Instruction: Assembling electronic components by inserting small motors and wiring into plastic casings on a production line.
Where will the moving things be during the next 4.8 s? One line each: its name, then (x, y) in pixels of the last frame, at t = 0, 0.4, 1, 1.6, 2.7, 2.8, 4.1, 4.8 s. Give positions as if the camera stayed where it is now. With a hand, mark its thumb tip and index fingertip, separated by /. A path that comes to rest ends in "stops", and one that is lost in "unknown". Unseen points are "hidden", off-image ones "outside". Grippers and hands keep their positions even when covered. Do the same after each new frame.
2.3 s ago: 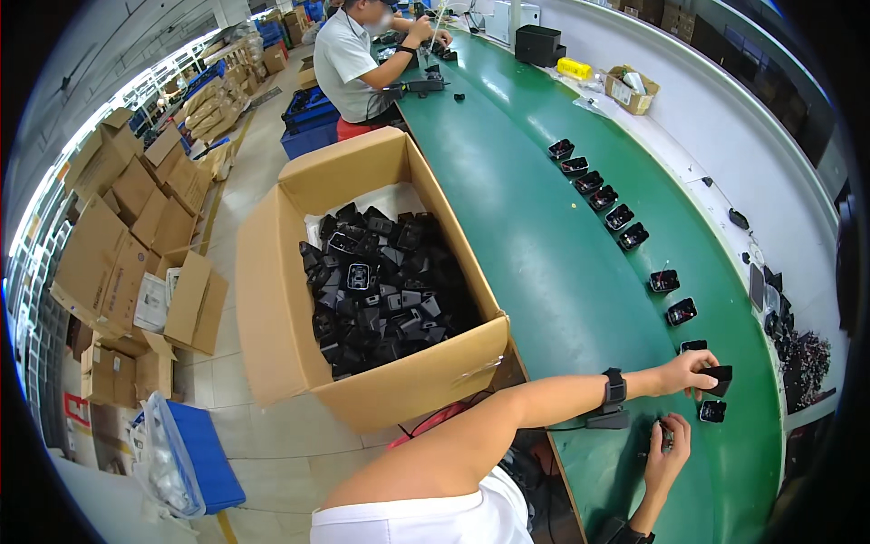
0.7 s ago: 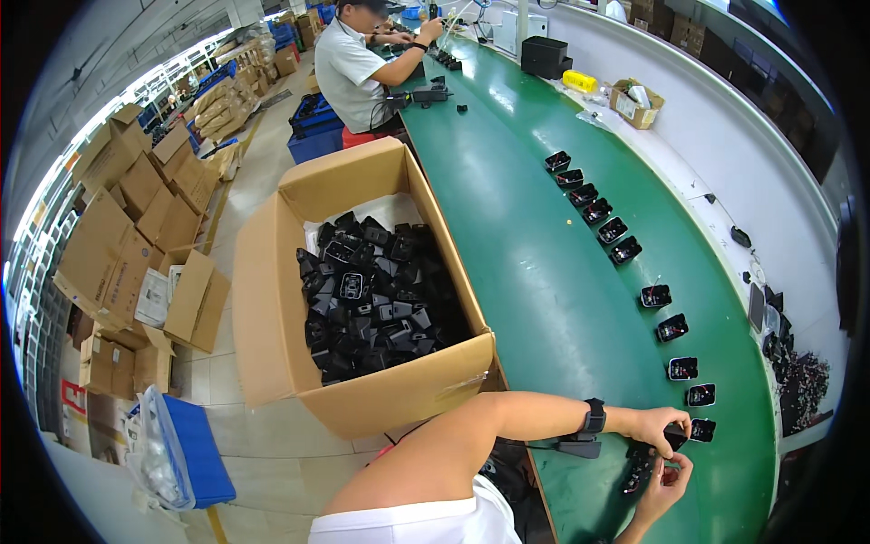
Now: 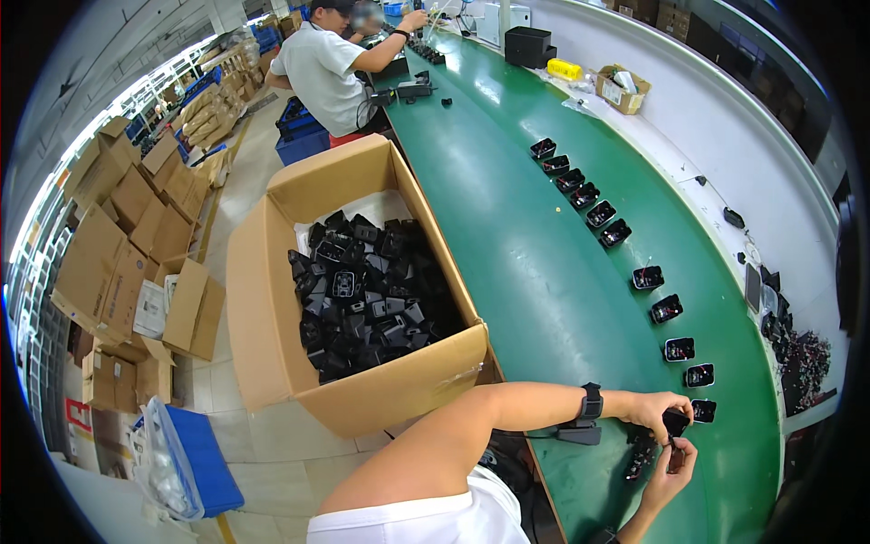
black plastic casing: (676, 422) (671, 403) (669, 412) (678, 421) (689, 426) (688, 427) (698, 435) (699, 426)
small black motor with wires: (676, 460) hidden hidden (679, 436) (668, 442) (667, 443) hidden hidden
left hand: (661, 448)/(688, 425) (654, 424)/(674, 403) (656, 415)/(676, 401) (672, 417)/(690, 404) (673, 431)/(701, 410) (673, 431)/(700, 411) (690, 450)/(704, 433) (694, 441)/(702, 421)
right hand: (668, 448)/(679, 439) (655, 427)/(664, 420) (651, 434)/(655, 427) (677, 444)/(691, 438) (673, 447)/(679, 448) (672, 447)/(678, 447) (693, 451)/(701, 439) (688, 443)/(697, 430)

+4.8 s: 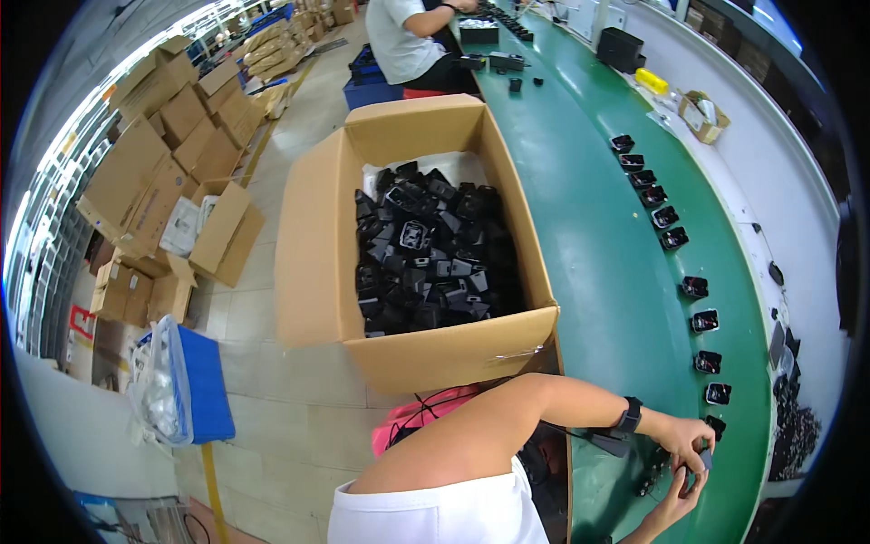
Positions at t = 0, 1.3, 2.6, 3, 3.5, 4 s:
black plastic casing: (701, 458) (715, 483) (720, 458) stops
handful of black plastic casings: hidden hidden (464, 260) (462, 255) (548, 202) (570, 248)
left hand: (694, 471)/(704, 455) (484, 264)/(485, 234) (471, 294)/(482, 254) (465, 285)/(478, 249) (547, 222)/(559, 180) (577, 272)/(595, 237)
right hand: (687, 472)/(697, 462) (706, 489)/(713, 480) (614, 474)/(640, 457) unknown

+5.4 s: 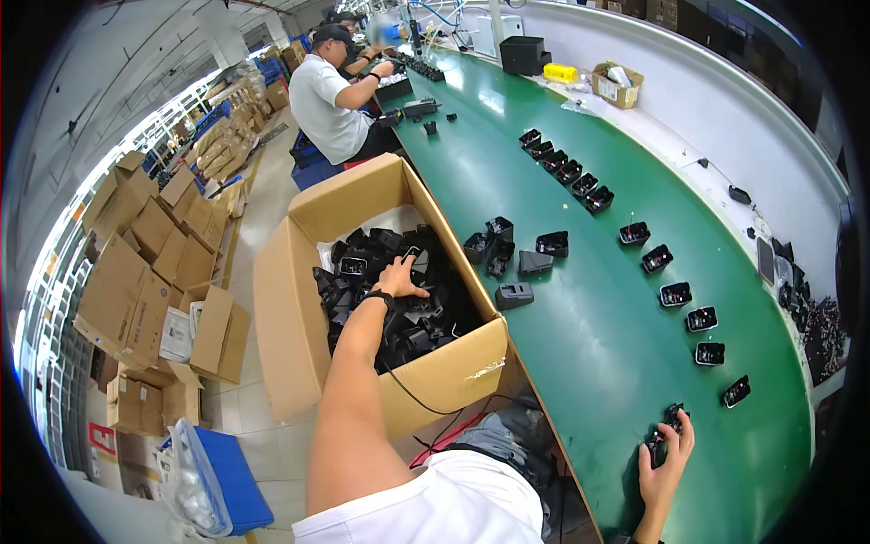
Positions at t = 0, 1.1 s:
left hand: (426, 297)/(413, 256) (430, 279)/(416, 250)

